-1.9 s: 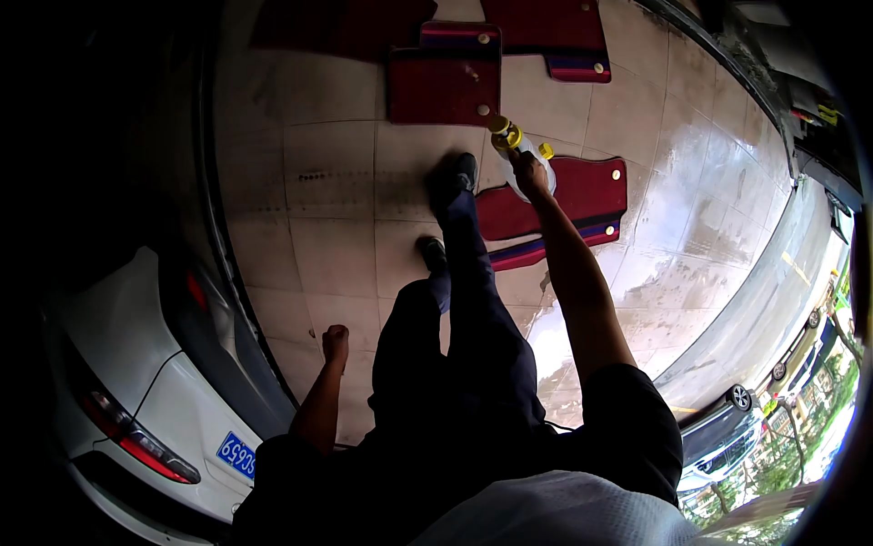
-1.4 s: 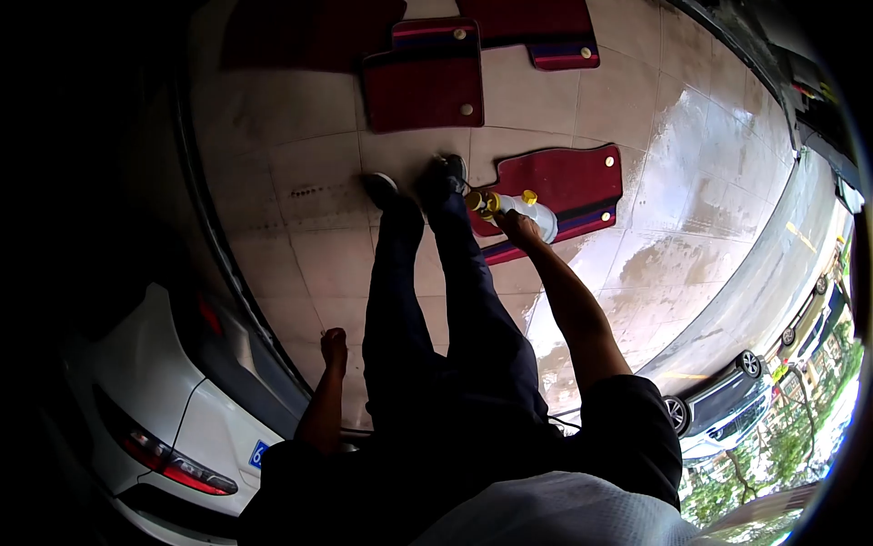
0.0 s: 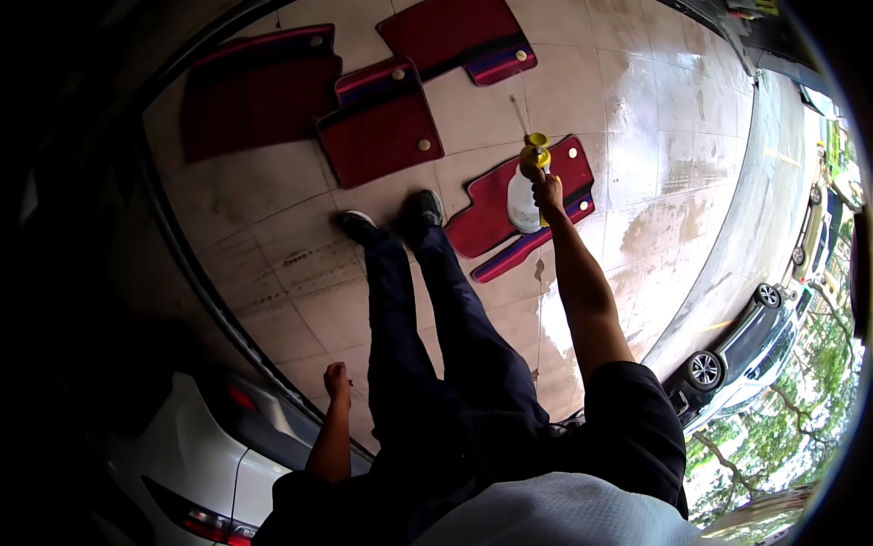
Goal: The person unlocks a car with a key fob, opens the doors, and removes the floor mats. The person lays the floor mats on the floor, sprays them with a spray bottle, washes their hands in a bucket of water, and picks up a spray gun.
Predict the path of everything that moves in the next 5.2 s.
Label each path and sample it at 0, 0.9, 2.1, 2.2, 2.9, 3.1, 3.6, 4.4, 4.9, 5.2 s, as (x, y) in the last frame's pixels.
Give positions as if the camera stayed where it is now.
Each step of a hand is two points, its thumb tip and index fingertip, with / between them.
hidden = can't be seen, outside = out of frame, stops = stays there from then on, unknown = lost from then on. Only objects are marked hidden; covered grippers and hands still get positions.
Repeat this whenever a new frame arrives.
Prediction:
white pump spray bottle with yellow top: (529, 187) (340, 193) (314, 159) (301, 142) (239, 186) (271, 181) (464, 262) (418, 466) (405, 496) (427, 520)
left hand: (342, 364)/(344, 364) (286, 233)/(271, 224) (289, 289)/(279, 284) (299, 318)/(292, 314) (319, 359)/(318, 358) (325, 368)/(325, 365) (392, 421)/(395, 419) (487, 461)/(488, 458) (505, 465)/(507, 461) (487, 486)/(486, 483)
right hand: (537, 168)/(532, 184) (356, 204)/(354, 199) (325, 135)/(334, 147) (308, 127)/(318, 131) (252, 156)/(269, 157) (285, 158)/(305, 162) (455, 231)/(471, 239) (416, 427)/(417, 423) (406, 486)/(402, 484) (421, 517)/(419, 516)

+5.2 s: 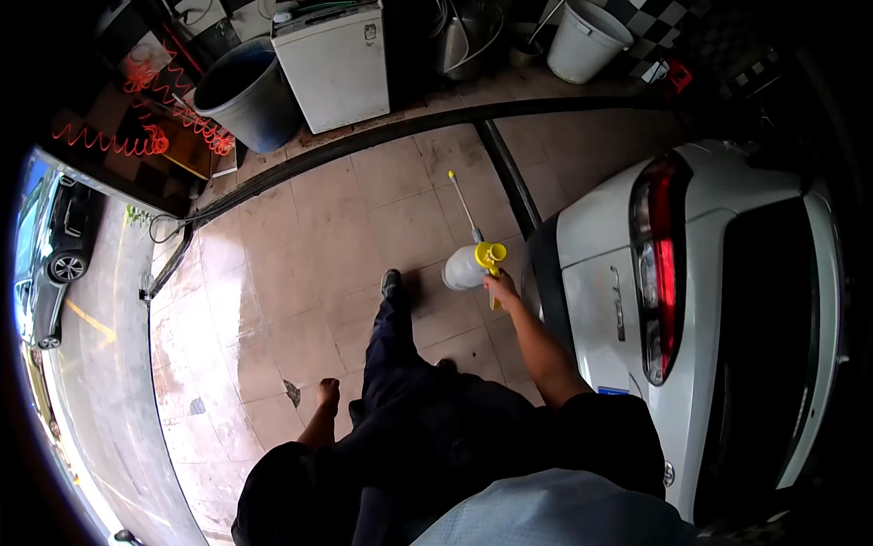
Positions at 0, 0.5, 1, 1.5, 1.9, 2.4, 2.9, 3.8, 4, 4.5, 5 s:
white pump spray bottle with yellow top: (471, 265) (518, 154) (532, 97) (511, 74) stops
metal tap lever: hidden hidden hidden hidden hidden hidden hidden (218, 26) (219, 24) (243, 33) (218, 24)
left hand: (337, 380)/(340, 382) (349, 187)/(349, 191) (408, 133)/(408, 137) (456, 100)/(454, 106) (493, 116)/(494, 124) (431, 141)/(432, 145) (301, 96)/(304, 100) (223, 44)/(225, 43) (237, 41)/(239, 42) (227, 46)/(232, 44) (217, 25)/(220, 30)
right hand: (484, 277)/(486, 278) (522, 148)/(524, 150) (536, 87)/(541, 97) (514, 68)/(516, 71) (511, 64)/(515, 67) (478, 55)/(478, 56) (313, 36)/(310, 37) (216, 30)/(215, 24) (219, 25)/(214, 22) (229, 46)/(230, 47) (227, 49)/(228, 51)

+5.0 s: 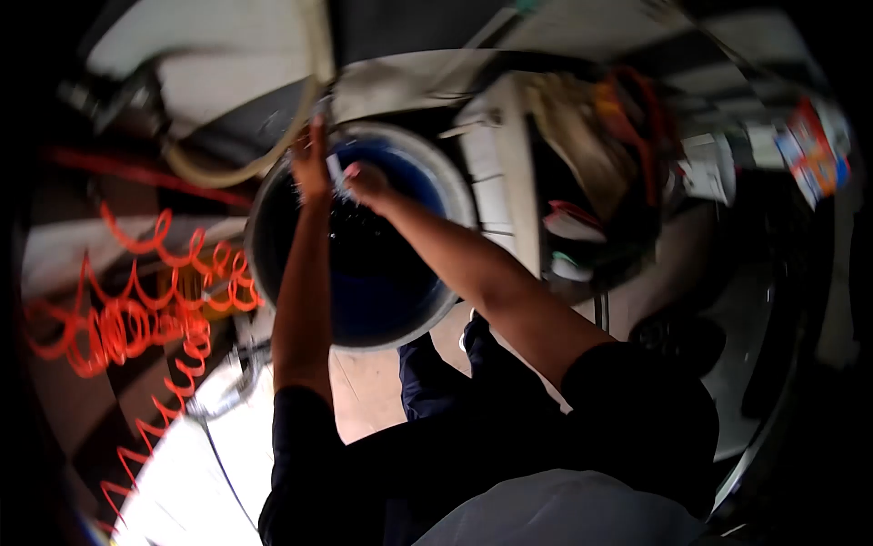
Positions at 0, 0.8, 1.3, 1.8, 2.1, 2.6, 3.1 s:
left hand: (321, 121)/(321, 128) (437, 307)/(424, 303) (624, 295)/(617, 298) (707, 251)/(705, 252) (709, 244)/(705, 243) (731, 218)/(728, 219) (734, 234)/(732, 236)
right hand: (342, 183)/(344, 184) (635, 376)/(637, 371) (664, 360)/(662, 359) (682, 347)/(681, 347) (738, 293)/(735, 293) (742, 241)/(741, 242) (755, 176)/(753, 177)

